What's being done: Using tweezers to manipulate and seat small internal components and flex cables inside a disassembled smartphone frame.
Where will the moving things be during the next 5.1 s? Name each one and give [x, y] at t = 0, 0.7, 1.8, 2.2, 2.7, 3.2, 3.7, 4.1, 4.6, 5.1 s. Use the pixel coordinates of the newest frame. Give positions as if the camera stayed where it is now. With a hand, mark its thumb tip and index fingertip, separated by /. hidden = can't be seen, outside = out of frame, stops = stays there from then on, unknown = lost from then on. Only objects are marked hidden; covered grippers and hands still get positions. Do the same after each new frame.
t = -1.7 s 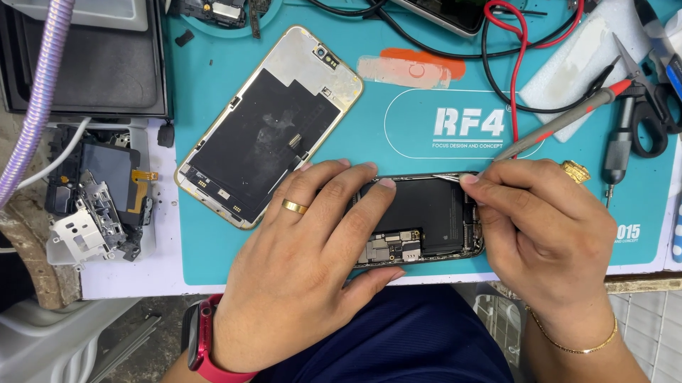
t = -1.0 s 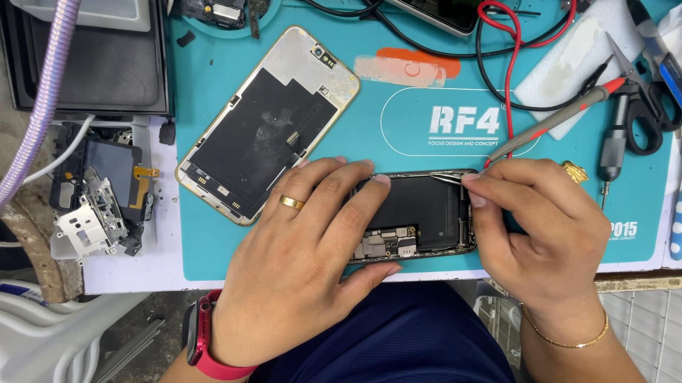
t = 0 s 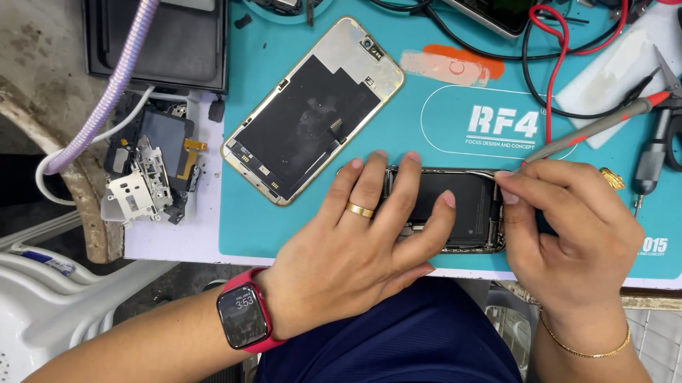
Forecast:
left hand: [439, 259]/[450, 198] [435, 252]/[429, 168] stops

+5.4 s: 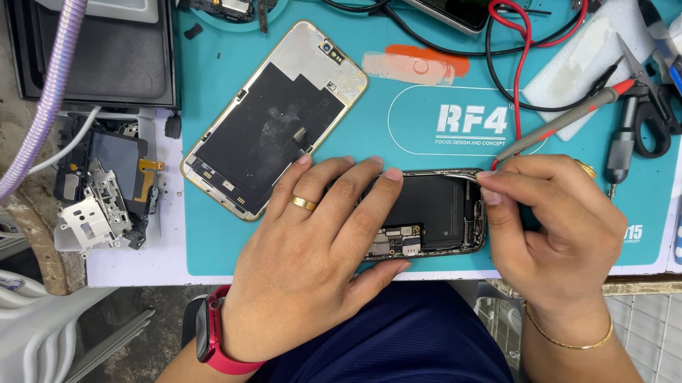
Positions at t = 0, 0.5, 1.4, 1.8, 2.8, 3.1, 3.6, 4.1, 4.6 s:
curved metal tweezers: [470, 178] [463, 176] [467, 173] [470, 174] [462, 175] [475, 170] [485, 167] [481, 167] [493, 162]
left hand: [412, 262]/[395, 175] [413, 262]/[396, 174] [414, 262]/[395, 173] [412, 260]/[393, 172] [414, 259]/[395, 170] [410, 264]/[396, 174] [407, 265]/[391, 180] [391, 256]/[394, 185] [394, 262]/[390, 198]
right hand: [491, 179]/[483, 180] [487, 177]/[475, 177] [492, 175]/[480, 177] [494, 176]/[483, 178] [488, 176]/[475, 176] [499, 177]/[490, 173] [504, 180]/[503, 163] [500, 176]/[496, 160] [509, 171]/[511, 158]

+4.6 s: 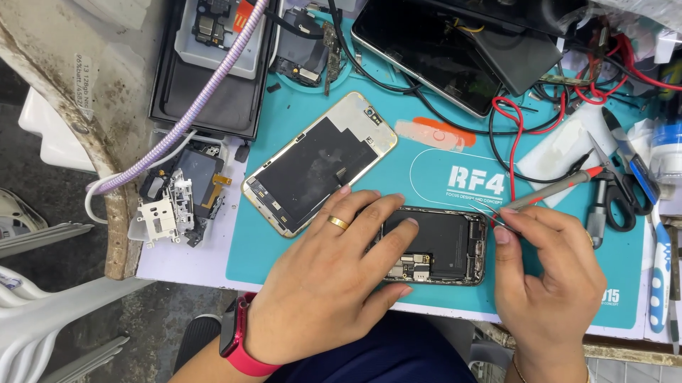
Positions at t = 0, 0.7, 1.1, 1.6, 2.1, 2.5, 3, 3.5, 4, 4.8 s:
curved metal tweezers: [493, 216] [505, 213] [508, 216] [485, 222] [480, 221] [477, 221] [478, 220] [478, 219] [481, 221] [491, 223]
right hand: [506, 225]/[508, 215] [510, 225]/[517, 210] [518, 224]/[519, 217] [502, 226]/[500, 222] [496, 225]/[495, 221] [495, 225]/[491, 222] [496, 224]/[493, 222] [496, 223]/[493, 221] [502, 224]/[498, 221] [511, 225]/[508, 225]

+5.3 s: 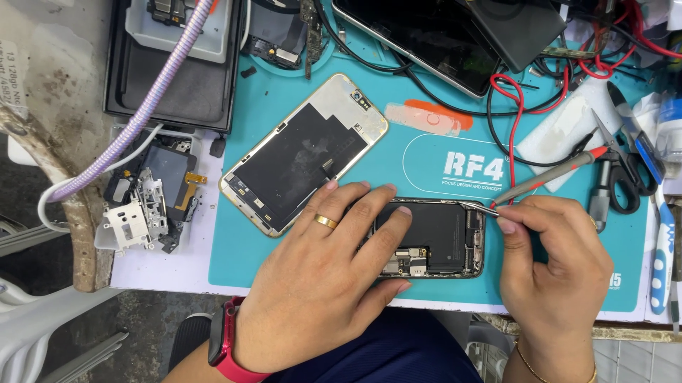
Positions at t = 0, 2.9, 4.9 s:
curved metal tweezers: [488, 211] [481, 215] [474, 211]
right hand: [507, 212]/[503, 212] [505, 216]/[496, 216] [495, 211]/[488, 212]

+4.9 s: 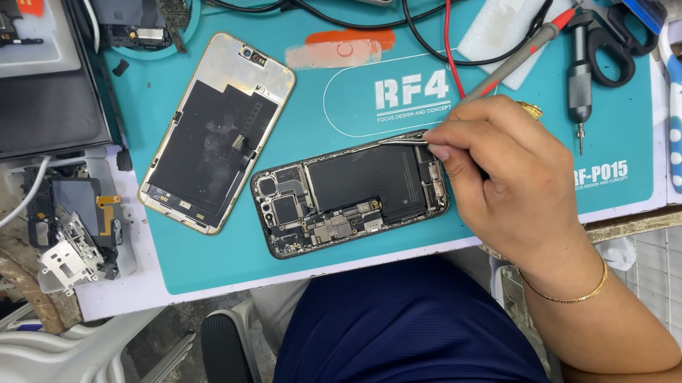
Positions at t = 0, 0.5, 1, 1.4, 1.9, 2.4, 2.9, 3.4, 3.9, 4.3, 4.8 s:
curved metal tweezers: [418, 140] [422, 148] [424, 141] [416, 153] [416, 152] [419, 163] [436, 184] [429, 184] [431, 174] [439, 143] [418, 152]
right hand: [441, 133]/[432, 137] [446, 139]/[437, 143] [452, 136]/[442, 135] [442, 154]/[433, 149] [438, 150]/[429, 147] [443, 160]/[436, 156] [455, 181]/[457, 174] [441, 182]/[446, 175] [444, 169]/[452, 164] [456, 144]/[458, 138] [440, 150]/[436, 148]

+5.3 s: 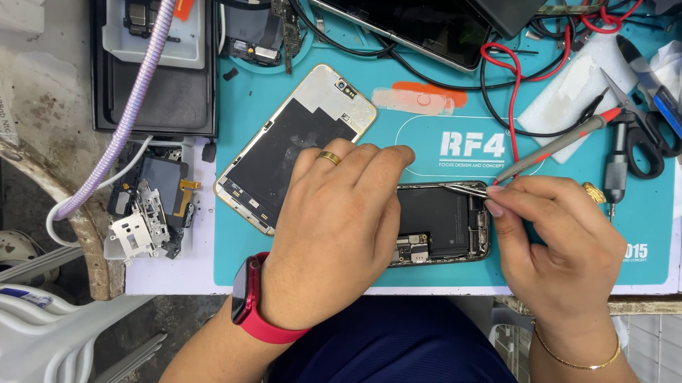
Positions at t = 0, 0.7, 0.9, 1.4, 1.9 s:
left hand: [378, 188]/[407, 162] [379, 177]/[406, 164] [381, 174]/[407, 158] [395, 204]/[435, 194] [430, 248]/[466, 233]

